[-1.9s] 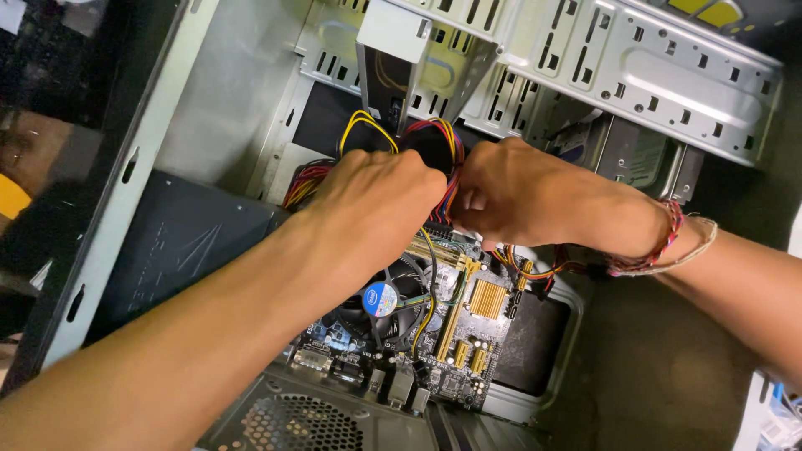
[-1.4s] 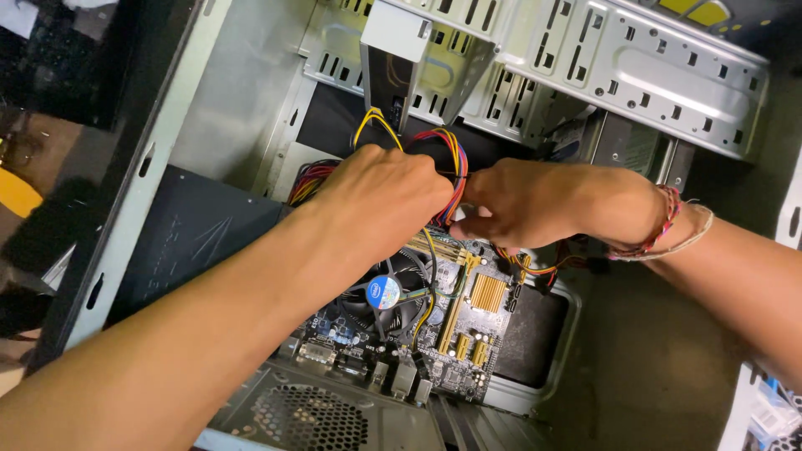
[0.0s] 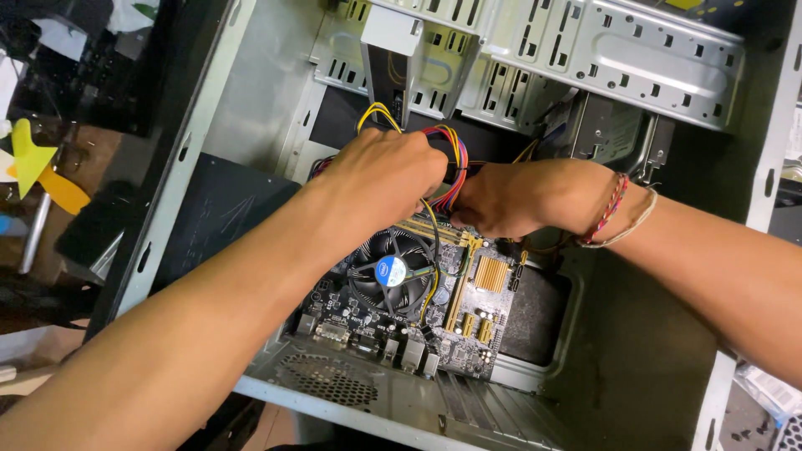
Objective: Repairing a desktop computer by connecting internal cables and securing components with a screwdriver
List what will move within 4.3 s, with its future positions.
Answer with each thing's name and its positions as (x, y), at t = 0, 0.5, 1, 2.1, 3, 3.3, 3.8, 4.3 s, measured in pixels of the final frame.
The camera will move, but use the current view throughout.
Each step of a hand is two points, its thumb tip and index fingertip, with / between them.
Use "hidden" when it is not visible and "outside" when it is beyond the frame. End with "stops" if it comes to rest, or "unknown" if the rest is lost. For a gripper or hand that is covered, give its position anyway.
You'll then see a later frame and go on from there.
left hand: (414, 204)/(412, 199) (413, 202)/(416, 191) (410, 213)/(411, 196) (408, 212)/(405, 203) (408, 209)/(405, 192) (407, 209)/(400, 192) (414, 208)/(400, 186) (413, 211)/(395, 191)

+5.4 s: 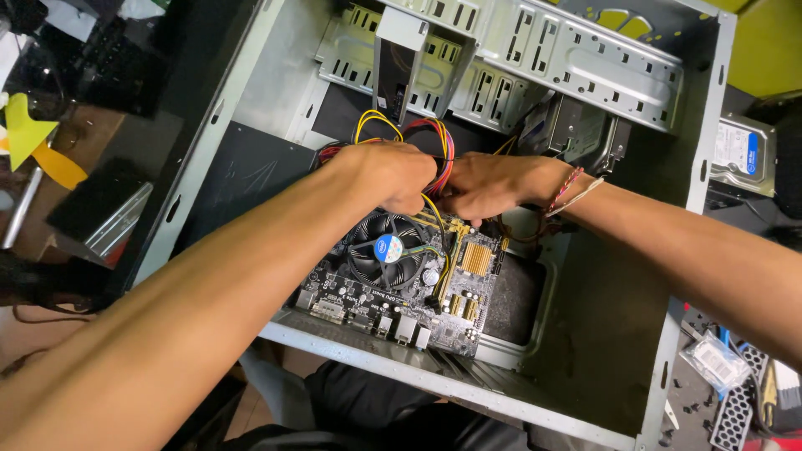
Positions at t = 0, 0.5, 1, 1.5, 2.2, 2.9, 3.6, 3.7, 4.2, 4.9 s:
multicolored ATX power cable bundle: (447, 150) (446, 151) (447, 152) (446, 153) (444, 154) (421, 189) (375, 258) stops
yellow and black CPU power cable: (431, 207) (433, 206) (432, 182) (434, 184) (429, 185) (433, 180) (365, 181) (361, 176) (347, 164) (309, 230)
left hand: (399, 202)/(399, 196) (396, 205)/(389, 206) (417, 188)/(399, 195) (399, 187)/(375, 193) (406, 201)/(382, 200) (415, 175)/(436, 179) (344, 164)/(358, 158) (331, 158)/(341, 151) (301, 132)/(325, 123) (249, 312)/(269, 268)
right hand: (452, 213)/(444, 200) (443, 201)/(446, 207) (460, 191)/(453, 197) (452, 194)/(448, 192) (458, 209)/(452, 205) (449, 268)/(430, 253) (415, 184)/(408, 175) (395, 209)/(383, 180) (362, 242)/(325, 230) (367, 226)/(389, 212)

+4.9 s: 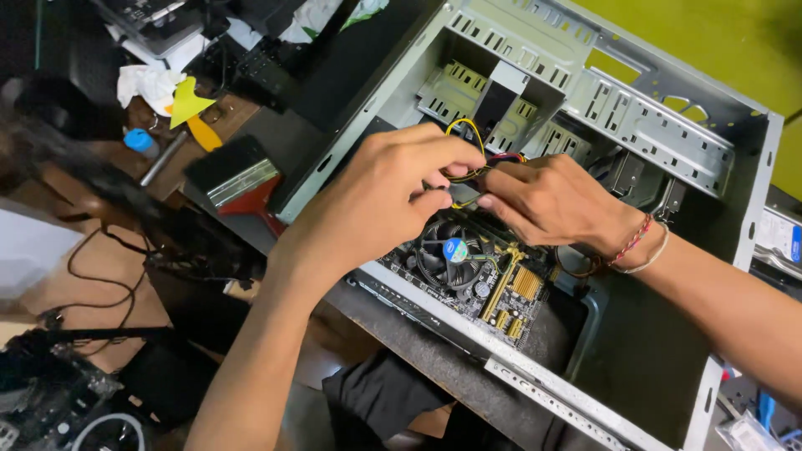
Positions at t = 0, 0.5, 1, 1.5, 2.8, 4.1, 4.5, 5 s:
yellow and black CPU power cable: (469, 175) (461, 170) (471, 173) (459, 171) (454, 183) (463, 171) (472, 160) (461, 171)
left hand: (439, 198)/(477, 165) (458, 200)/(471, 148) (451, 221)/(476, 168) (446, 189)/(444, 181) (444, 213)/(433, 209) (437, 197)/(429, 203) (466, 216)/(458, 198) (448, 180)/(440, 176)
right hand: (487, 200)/(504, 196) (483, 191)/(497, 188) (482, 204)/(495, 200) (480, 184)/(475, 172) (468, 215)/(468, 201) (467, 197)/(481, 197) (473, 213)/(469, 207) (436, 245)/(456, 244)

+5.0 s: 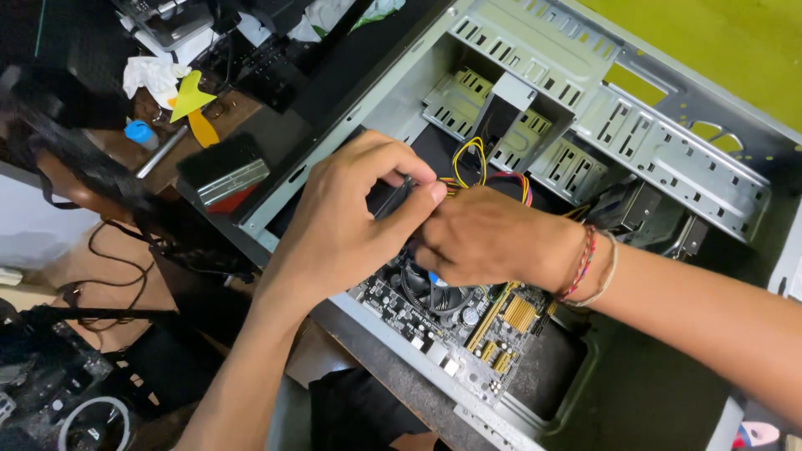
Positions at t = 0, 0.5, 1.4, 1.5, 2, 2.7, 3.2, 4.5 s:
yellow and black CPU power cable: (461, 178) (469, 185) (460, 199) (459, 199) (463, 203) (472, 205) (494, 202) (467, 236)
left hand: (433, 194)/(427, 188) (432, 195)/(429, 183) (438, 199)/(434, 191) (439, 201)/(435, 190) (444, 204)/(436, 191) (450, 206)/(446, 189) (454, 206)/(450, 188) (401, 246)/(438, 214)
right hand: (425, 255)/(448, 256) (417, 263)/(428, 261) (421, 279)/(400, 276) (417, 280)/(394, 273) (410, 282)/(383, 270) (420, 282)/(397, 275) (437, 277)/(398, 245) (433, 233)/(482, 242)

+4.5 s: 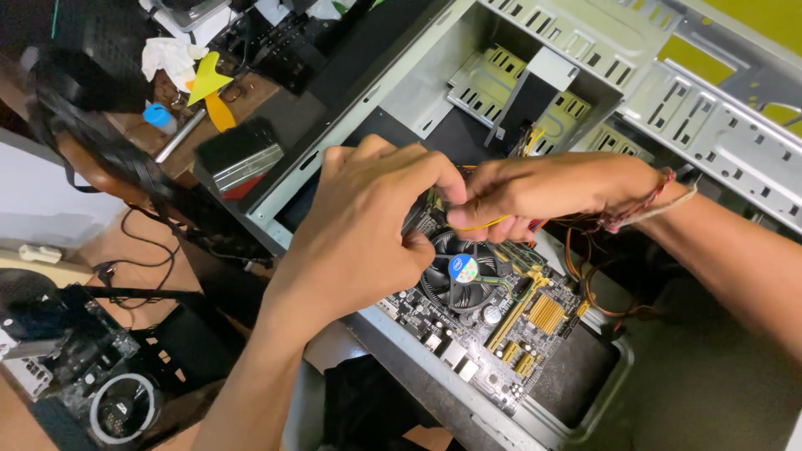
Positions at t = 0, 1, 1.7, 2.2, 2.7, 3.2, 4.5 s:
yellow and black CPU power cable: (489, 222) (515, 206) (508, 212) (506, 213) (504, 211) (517, 212) (480, 190)
left hand: (411, 236)/(451, 202) (407, 204)/(433, 146) (443, 208)/(463, 155) (443, 206)/(461, 154) (443, 209)/(453, 157) (444, 215)/(450, 174) (458, 224)/(467, 196)
right hand: (451, 219)/(506, 229) (433, 265)/(434, 259) (413, 263)/(418, 257) (421, 291)/(425, 280) (412, 277)/(394, 248) (438, 281)/(440, 263) (502, 197)/(529, 182)

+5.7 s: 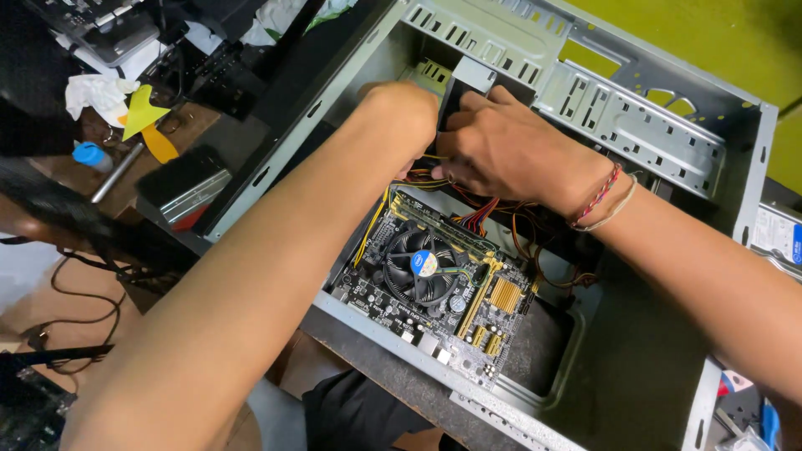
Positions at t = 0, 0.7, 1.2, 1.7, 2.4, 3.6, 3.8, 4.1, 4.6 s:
yellow and black CPU power cable: (407, 183) (392, 200) (388, 201) (386, 205) (387, 192) (384, 202) (384, 204) (387, 196) hidden
left hand: (407, 153)/(402, 160) (394, 187)/(382, 167) (383, 185)/(368, 180) (381, 185)/(371, 170) (413, 245)/(412, 258) (386, 271)/(387, 276) (390, 261)/(389, 276) (400, 249)/(403, 255) (400, 236)/(405, 216)
right hand: (445, 172)/(465, 168) (440, 190)/(425, 174) (438, 188)/(421, 174) (419, 200)/(400, 181) (421, 189)/(421, 178) (420, 181)/(429, 195) (423, 185)/(433, 194) (428, 192)/(441, 200) (432, 202)/(449, 190)

